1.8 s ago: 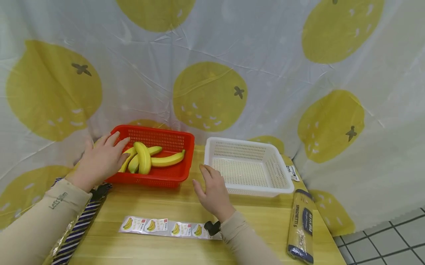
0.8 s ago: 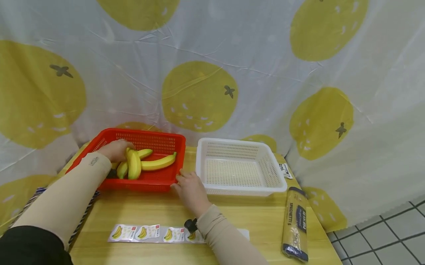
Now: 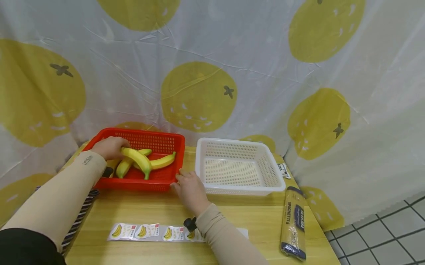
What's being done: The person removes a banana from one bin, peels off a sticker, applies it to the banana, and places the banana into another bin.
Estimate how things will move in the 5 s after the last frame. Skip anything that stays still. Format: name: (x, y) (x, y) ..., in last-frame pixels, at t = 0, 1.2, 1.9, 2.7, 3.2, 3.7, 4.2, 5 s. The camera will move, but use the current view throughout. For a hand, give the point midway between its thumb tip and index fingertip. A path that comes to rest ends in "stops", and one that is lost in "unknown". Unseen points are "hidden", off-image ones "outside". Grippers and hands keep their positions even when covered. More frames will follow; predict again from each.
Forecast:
yellow banana with green tip: (138, 158) (133, 151) (157, 180) (179, 204) (179, 208) stops
left hand: (122, 155) (114, 154) (135, 185) (155, 208) (156, 210) (154, 215) (128, 230) (134, 235)
right hand: (168, 181) (168, 178) (181, 191) (198, 216) (198, 218) (201, 221) stops

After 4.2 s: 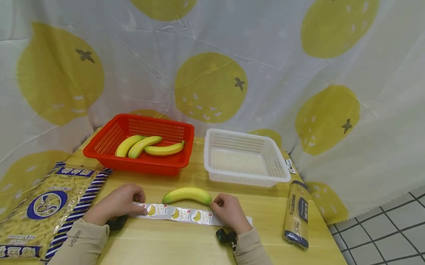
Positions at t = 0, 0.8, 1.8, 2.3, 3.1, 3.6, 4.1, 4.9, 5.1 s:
white strip of banana stickers: (187, 215) (188, 211) (215, 225) (215, 223) (213, 225) (219, 224) (224, 221) stops
left hand: (140, 209) (145, 214) (179, 207) (180, 200) (182, 200) (182, 202) stops
right hand: (207, 206) (207, 207) (184, 210) (186, 204) (185, 200) (184, 203) stops

